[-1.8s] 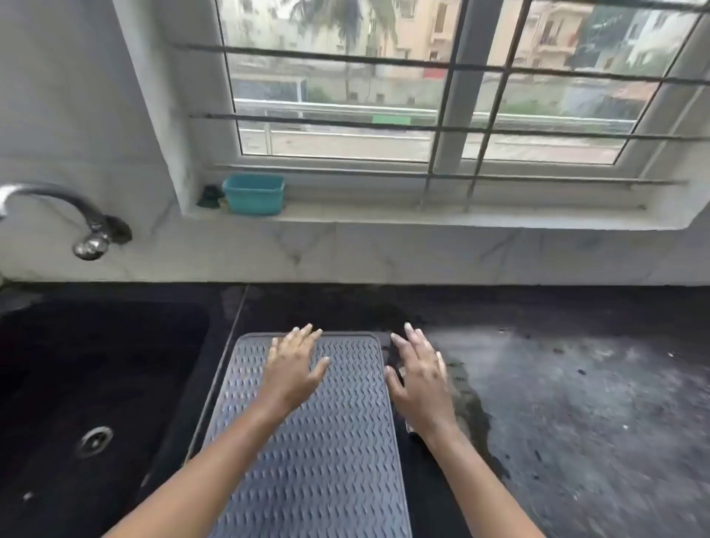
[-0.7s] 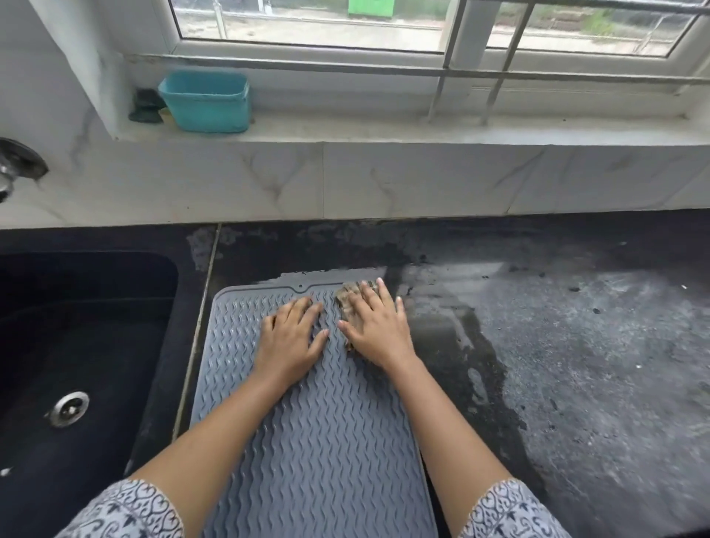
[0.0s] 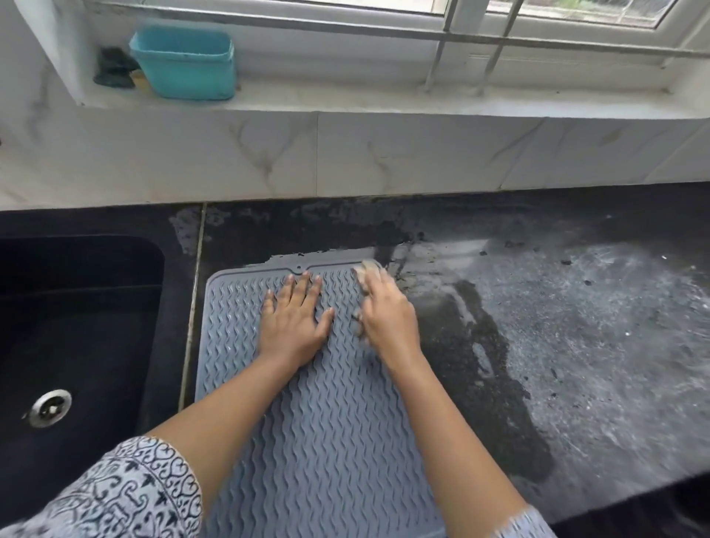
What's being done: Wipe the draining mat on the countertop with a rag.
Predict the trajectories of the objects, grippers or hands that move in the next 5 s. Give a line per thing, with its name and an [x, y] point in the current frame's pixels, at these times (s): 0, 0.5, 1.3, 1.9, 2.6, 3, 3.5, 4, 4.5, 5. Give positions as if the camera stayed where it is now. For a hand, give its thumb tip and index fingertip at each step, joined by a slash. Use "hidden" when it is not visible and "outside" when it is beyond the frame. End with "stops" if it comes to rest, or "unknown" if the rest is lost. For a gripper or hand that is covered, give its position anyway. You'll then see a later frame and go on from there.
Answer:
beige checked rag: [366, 288] [377, 349] [373, 313] [378, 340] [379, 329] [398, 422] [389, 392] [375, 357] [392, 463] [397, 484]
left hand: [330, 305]/[315, 271] [331, 301]/[315, 267] [330, 301]/[314, 267] [330, 302]/[315, 268] [331, 302]/[315, 269] [331, 303]/[315, 269] [331, 303]/[316, 270] [330, 366]/[315, 324] [333, 383]/[315, 339] [331, 367]/[312, 327]
right hand: [371, 294]/[369, 264] [379, 350]/[375, 327] [382, 319]/[382, 282] [387, 344]/[386, 307] [387, 337]/[385, 303] [392, 451]/[385, 405] [378, 433]/[378, 390] [366, 383]/[363, 341] [400, 485]/[390, 432] [389, 514]/[385, 448]

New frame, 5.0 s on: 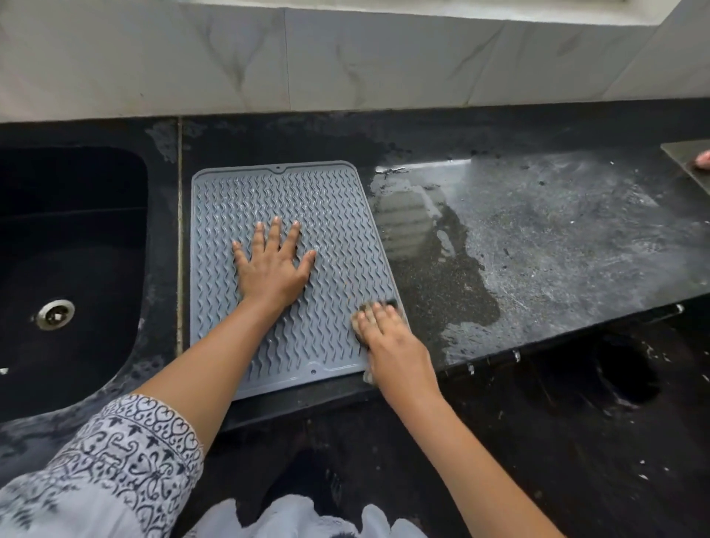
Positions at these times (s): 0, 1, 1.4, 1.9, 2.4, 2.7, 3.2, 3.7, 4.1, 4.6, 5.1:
beige checked rag: [371, 322] [375, 258] [386, 357] [381, 321] [316, 179] [300, 172] [302, 167] [313, 246] [302, 199] [301, 206] [316, 276]
left hand: [312, 247]/[293, 218] [310, 247]/[292, 217] [312, 247]/[292, 217] [311, 247]/[292, 217] [282, 209]/[272, 193] [277, 198]/[265, 172] stops
right hand: [366, 348]/[360, 299] [376, 282]/[363, 248] [374, 435]/[366, 379] [375, 343]/[370, 303] [320, 168]/[312, 148] [294, 188]/[296, 162] [302, 177]/[300, 156] [316, 256]/[311, 228] [300, 216]/[301, 186] [303, 217]/[301, 188] [319, 272]/[313, 243]

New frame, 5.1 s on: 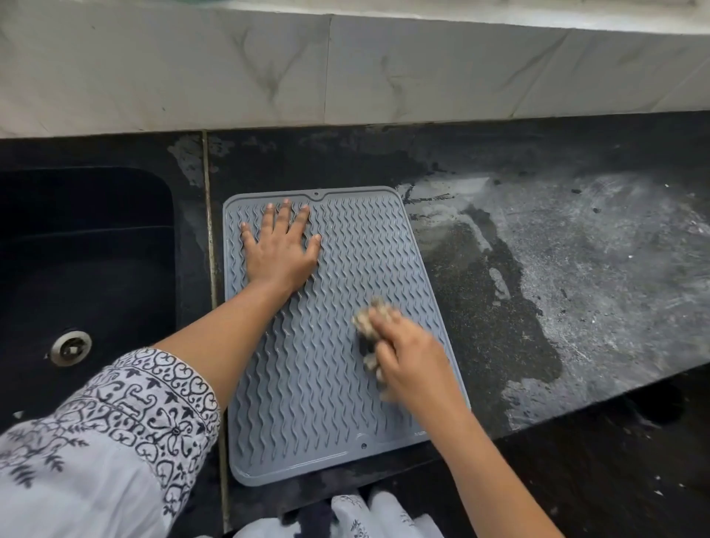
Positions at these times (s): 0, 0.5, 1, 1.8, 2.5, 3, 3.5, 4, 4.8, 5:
beige checked rag: [372, 336] [369, 338] [357, 293] [371, 366] [363, 399] [353, 325] [395, 437] [464, 440] [261, 503] [306, 482]
left hand: [315, 232]/[301, 200] [315, 232]/[301, 200] [315, 234]/[301, 203] [315, 234]/[301, 201] [316, 234]/[302, 203] [318, 302]/[299, 264] [318, 303]/[299, 266] [316, 304]/[298, 266] [302, 318]/[298, 273] [302, 317]/[296, 272]
right hand: [375, 332]/[367, 297] [356, 384]/[352, 338] [359, 317]/[349, 277] [364, 427]/[352, 374] [350, 471]/[344, 407] [344, 348]/[338, 310] [383, 477]/[379, 422] [450, 481]/[452, 427] outside/[248, 481] [302, 528]/[302, 465]

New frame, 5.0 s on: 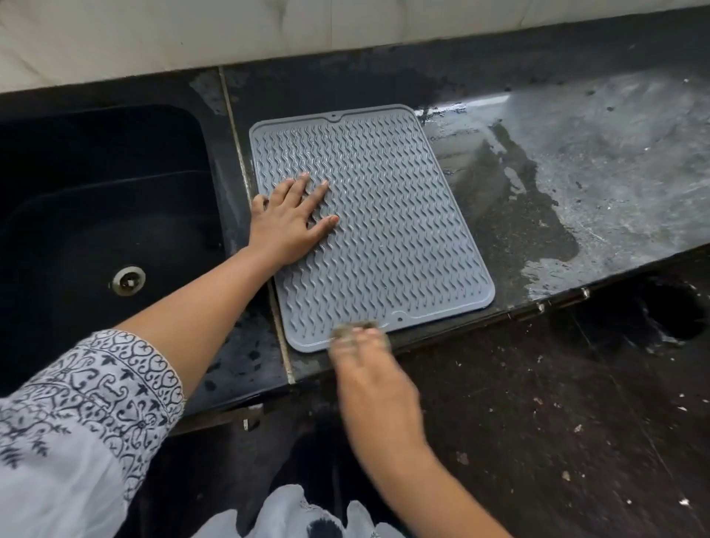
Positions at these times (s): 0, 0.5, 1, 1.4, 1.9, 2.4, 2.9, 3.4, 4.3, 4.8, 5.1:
beige checked rag: [354, 336] [308, 341] [401, 321] [363, 108] [348, 113] [369, 126] [360, 173] [335, 143] [381, 241] [376, 239] [389, 256]
left hand: [334, 214]/[323, 177] [333, 214]/[323, 178] [333, 201]/[324, 176] [331, 164]/[313, 135] [320, 161]/[305, 148] [318, 167]/[304, 150] [317, 159]/[297, 138] stops
right hand: [355, 366]/[349, 326] [303, 385]/[298, 345] [393, 303]/[376, 289] [361, 113]/[349, 105] [347, 103]/[343, 102] [353, 102]/[345, 102] [357, 196]/[350, 154] [328, 157]/[329, 129] [375, 288]/[365, 247] [369, 273]/[365, 234] [387, 249]/[379, 212]

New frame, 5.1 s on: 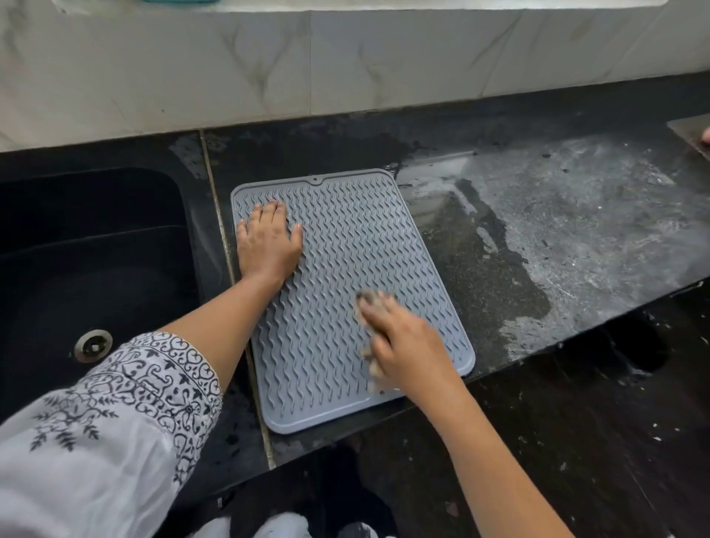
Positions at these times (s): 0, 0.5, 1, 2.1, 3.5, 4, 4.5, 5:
beige checked rag: [372, 333] [384, 394] [354, 329] [418, 390] [342, 346] [349, 373] [285, 194] [287, 195]
left hand: [297, 222]/[278, 201] [297, 222]/[278, 200] [297, 222]/[277, 200] [298, 223]/[278, 200] [296, 222]/[278, 200] [292, 217]/[280, 198] [253, 205]/[247, 185] [251, 205]/[245, 183]
right hand: [370, 323]/[360, 284] [376, 436]/[363, 389] [353, 351]/[343, 317] [423, 367]/[404, 326] [375, 350]/[370, 332] [345, 393]/[343, 349] [275, 205]/[281, 175] [289, 205]/[288, 182]

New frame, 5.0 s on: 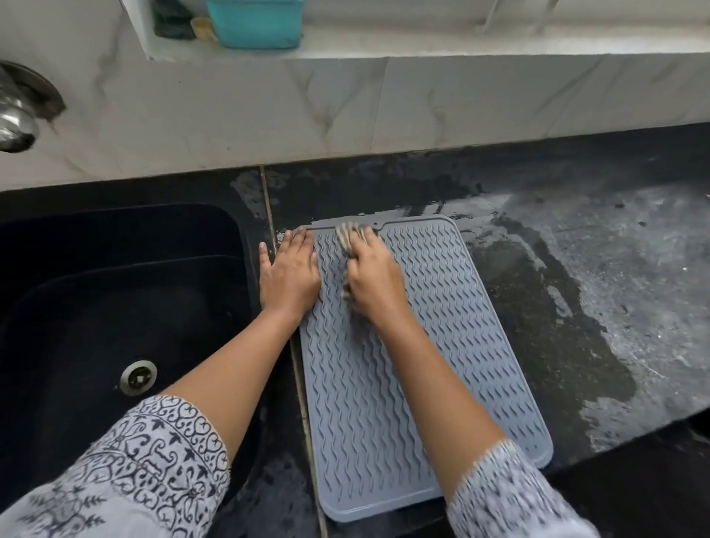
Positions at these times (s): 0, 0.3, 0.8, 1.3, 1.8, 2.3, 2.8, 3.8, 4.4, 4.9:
beige checked rag: [352, 246] [349, 269] [347, 255] [370, 321] [360, 313] [348, 285] [369, 350] [365, 343] [401, 435] [386, 413]
right hand: [353, 258]/[353, 231] [350, 280]/[350, 250] [336, 269]/[342, 238] [374, 313]/[373, 282] [366, 334]/[357, 295] [344, 304]/[348, 269] [373, 343]/[370, 306] [350, 351]/[353, 321] [397, 413]/[385, 372] [384, 447]/[376, 400]

